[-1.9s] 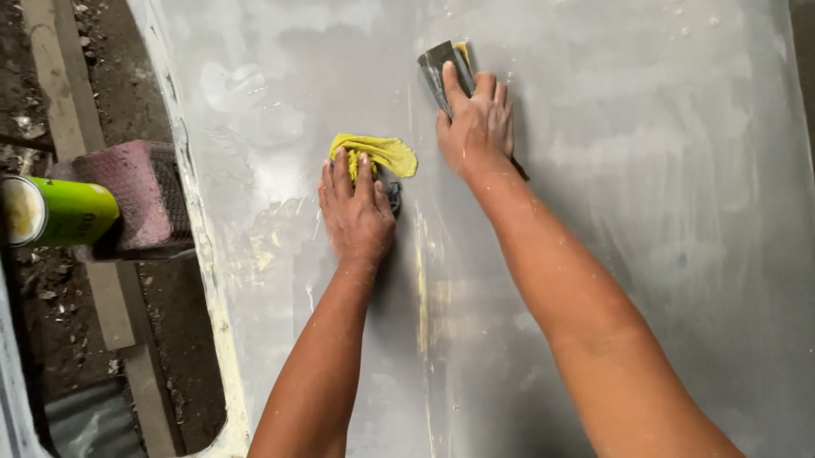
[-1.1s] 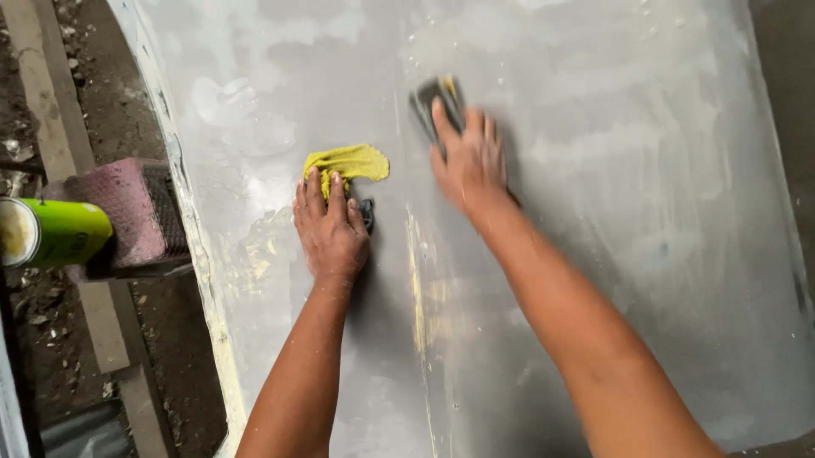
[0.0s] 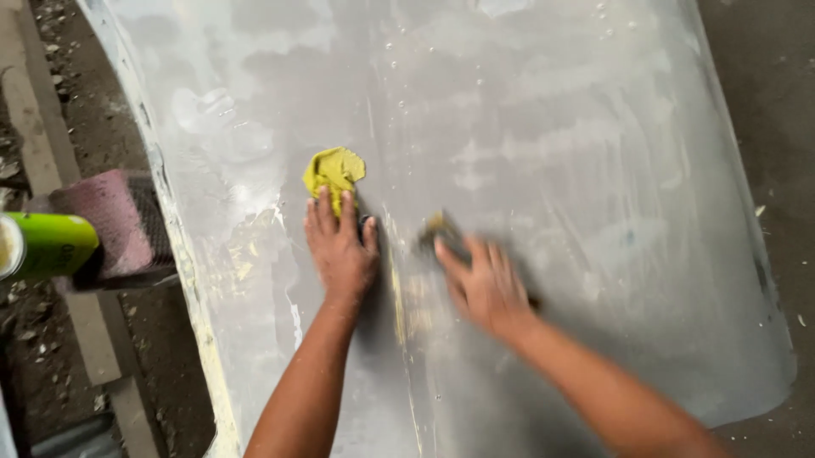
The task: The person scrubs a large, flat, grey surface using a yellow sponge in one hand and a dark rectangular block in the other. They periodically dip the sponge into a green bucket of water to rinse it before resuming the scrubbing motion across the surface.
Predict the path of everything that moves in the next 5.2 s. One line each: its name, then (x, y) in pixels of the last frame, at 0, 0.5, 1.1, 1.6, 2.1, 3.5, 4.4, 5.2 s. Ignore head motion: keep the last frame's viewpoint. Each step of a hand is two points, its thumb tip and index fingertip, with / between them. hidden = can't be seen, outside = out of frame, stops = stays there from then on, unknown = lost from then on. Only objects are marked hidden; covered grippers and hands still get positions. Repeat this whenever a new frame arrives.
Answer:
dark rectangular sanding block: (479, 267) (484, 332) (482, 279) (463, 137) (481, 247) (480, 274) (501, 131) (507, 137)
yellow and grey cloth: (336, 187) (341, 188) (341, 194) (341, 193) (341, 191) (338, 194) (403, 197) (394, 195)
left hand: (371, 221)/(346, 193) (372, 224)/(356, 198) (370, 228)/(353, 203) (372, 230)/(355, 202) (371, 229)/(354, 203) (369, 232)/(352, 204) (429, 238)/(422, 205) (423, 235)/(415, 203)
right hand: (452, 282)/(438, 244) (459, 346)/(449, 306) (460, 291)/(447, 250) (436, 148)/(428, 104) (462, 262)/(443, 228) (456, 289)/(441, 253) (474, 134)/(477, 92) (478, 142)/(482, 98)

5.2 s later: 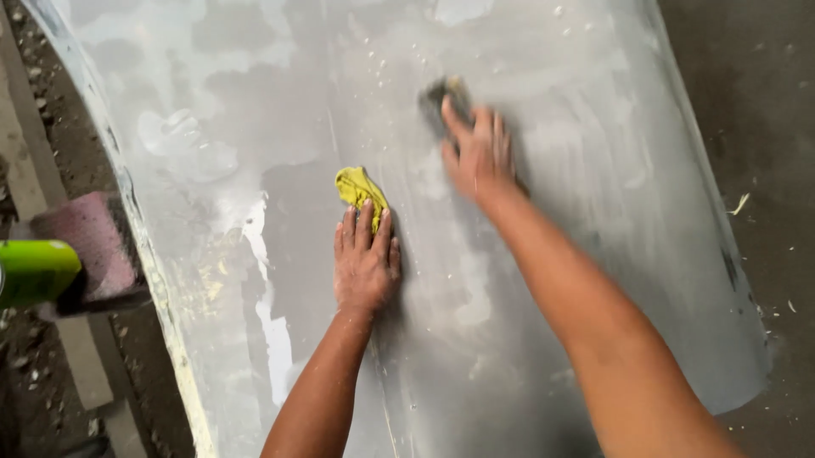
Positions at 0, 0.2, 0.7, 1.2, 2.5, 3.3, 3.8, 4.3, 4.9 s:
dark rectangular sanding block: (472, 141) (490, 326) (505, 139) (521, 165) (470, 321) (444, 261) (469, 371) (432, 190) (433, 144)
yellow and grey cloth: (363, 204) (364, 205) (361, 199) (358, 200) (347, 218) (347, 218) stops
left hand: (394, 242)/(385, 211) (394, 243)/(384, 212) (391, 240)/(382, 207) (389, 240)/(380, 209) (365, 260)/(355, 230) (366, 260)/(356, 229) (367, 262)/(356, 231) stops
right hand: (444, 147)/(445, 103) (471, 338)/(458, 299) (477, 143)/(483, 99) (494, 175)/(493, 130) (446, 328)/(438, 289) (416, 268)/(407, 228) (447, 386)/(438, 345) (407, 195)/(401, 152) (404, 144)/(405, 100)

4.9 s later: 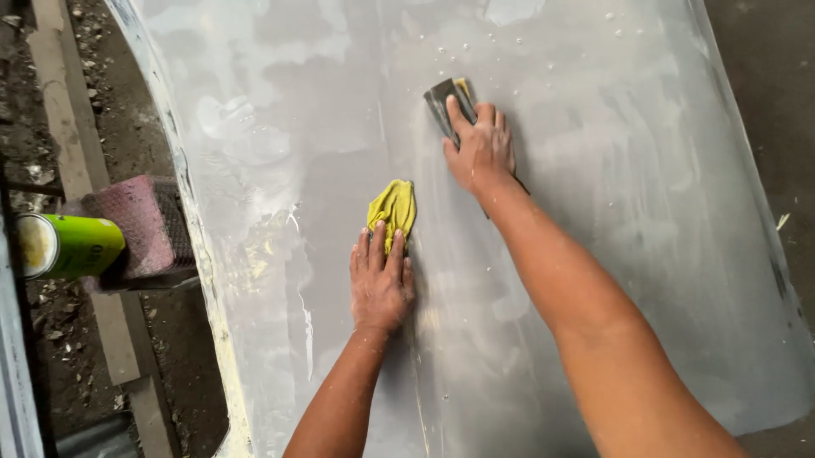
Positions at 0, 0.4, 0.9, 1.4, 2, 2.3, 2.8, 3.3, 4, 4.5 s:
dark rectangular sanding block: (475, 142) (513, 341) (484, 198) (451, 116) (526, 263) (481, 83) (540, 220) (572, 272) (566, 292) (592, 136)
yellow and grey cloth: (390, 218) (390, 218) (389, 210) (389, 180) (383, 179) (384, 178) (407, 158) (412, 156) (410, 156) (516, 233)
left hand: (406, 262)/(398, 231) (406, 263)/(398, 232) (405, 247)/(397, 215) (409, 219)/(401, 189) (403, 221)/(395, 191) (404, 220)/(395, 189) (436, 194)/(423, 164) (437, 192)/(425, 163) (434, 192)/(423, 164) (535, 281)/(532, 246)
right hand: (446, 142)/(450, 98) (489, 354)/(474, 316) (462, 210)/(449, 167) (425, 126)/(415, 81) (504, 278)/(492, 242) (452, 92)/(446, 45) (517, 235)/(507, 195) (548, 287)/(544, 244) (540, 307)/(536, 265) (562, 137)/(575, 92)

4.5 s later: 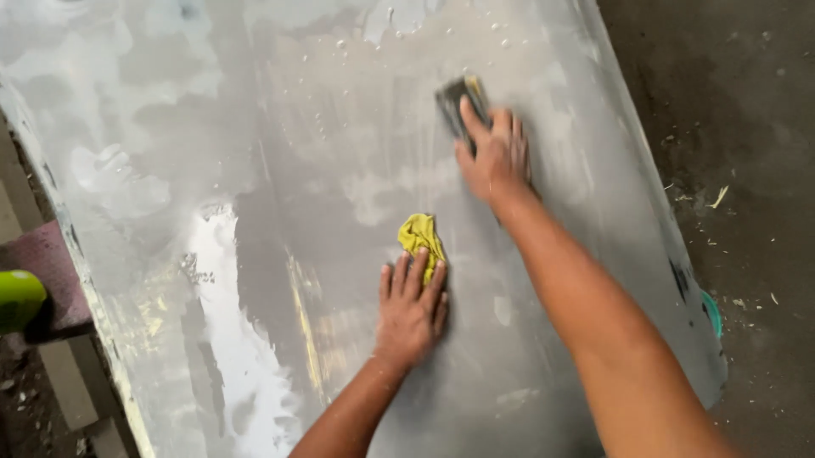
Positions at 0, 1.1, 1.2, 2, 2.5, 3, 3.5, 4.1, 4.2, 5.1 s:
dark rectangular sanding block: (486, 144) (513, 358) (505, 321) (484, 263) (495, 337) (473, 154) (481, 192) (522, 298) (509, 195) (531, 286)
yellow and grey cloth: (422, 249) (353, 210) (374, 221) (365, 219) (366, 224) (364, 225) (364, 224) (367, 226) (377, 224) (490, 339)
left hand: (444, 297)/(438, 261) (369, 233)/(351, 206) (397, 254)/(382, 223) (376, 254)/(362, 224) (380, 253)/(367, 222) (379, 252)/(366, 221) (379, 251)/(366, 220) (391, 258)/(375, 227) (406, 265)/(391, 234) (510, 404)/(510, 367)
right hand: (458, 146)/(463, 101) (486, 365)/(482, 325) (483, 334)/(476, 295) (459, 273)/(450, 235) (474, 354)/(465, 314) (446, 162)/(443, 115) (453, 200)/(447, 157) (500, 315)/(487, 279) (482, 201)/(474, 160) (509, 291)/(511, 253)

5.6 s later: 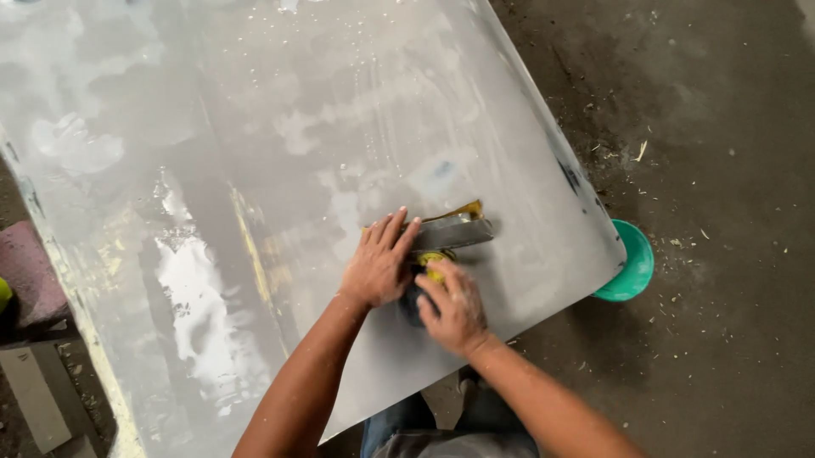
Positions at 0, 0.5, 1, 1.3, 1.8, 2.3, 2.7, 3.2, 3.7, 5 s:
dark rectangular sanding block: (430, 237) (409, 272) (460, 193) (443, 309) (423, 208) (396, 253) (406, 369) (382, 290) (321, 237) (346, 254)
yellow and grey cloth: (429, 280) (499, 252) (529, 246) (552, 242) (537, 255) (527, 261) (525, 260) (519, 261) (514, 260) (503, 260)
left hand: (409, 274)/(417, 218) (398, 299)/(397, 263) (457, 218)/(476, 180) (430, 336)/(463, 304) (415, 232)/(434, 193) (388, 279)/(410, 239) (396, 398)/(423, 367) (375, 318)/(394, 276) (334, 255)/(321, 222) (352, 279)/(349, 237)
right hand: (426, 295)/(422, 273) (502, 275)/(498, 243) (510, 272)/(526, 244) (535, 255)/(556, 235) (509, 273)/(529, 255) (498, 280)/(520, 261) (497, 278)/(517, 261) (490, 276)/(511, 258) (486, 276)/(504, 257) (479, 276)/(494, 257)

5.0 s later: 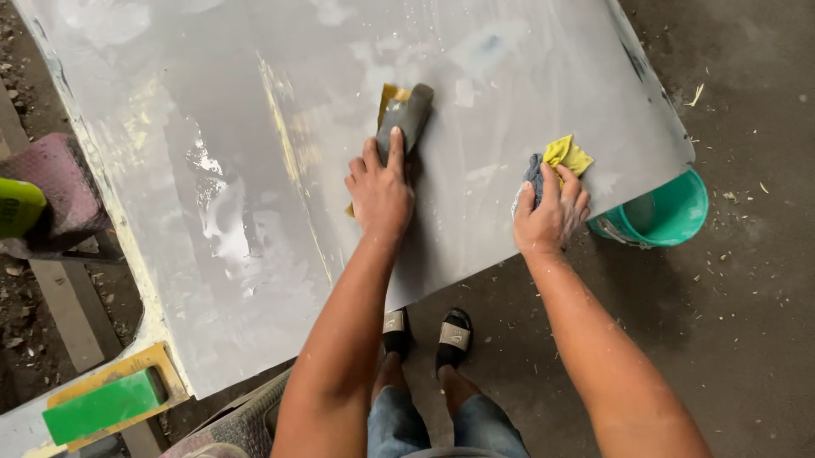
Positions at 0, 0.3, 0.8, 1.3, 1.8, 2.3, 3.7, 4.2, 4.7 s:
dark rectangular sanding block: (390, 151) (435, 281) (450, 251) (446, 129) (451, 162) (448, 267) (455, 242) (467, 259) (451, 93)
yellow and grey cloth: (556, 168) (546, 175) (545, 170) (550, 165) (558, 162) (561, 161) (568, 162) (568, 165) (579, 162)
left hand: (393, 182)/(395, 130) (433, 304)/(445, 258) (444, 281)/(462, 233) (447, 155)/(455, 107) (447, 189)/(468, 141) (439, 297)/(464, 255) (436, 271)/(474, 234) (455, 292)/(486, 251) (451, 122)/(465, 74)
right hand: (528, 187)/(546, 165) (518, 188)/(532, 170) (519, 189)/(529, 167) (526, 184)/(542, 162) (539, 177)/(555, 156) (539, 176)/(555, 157) (549, 177)/(564, 156) (552, 179)/(567, 159) (559, 178)/(576, 159)

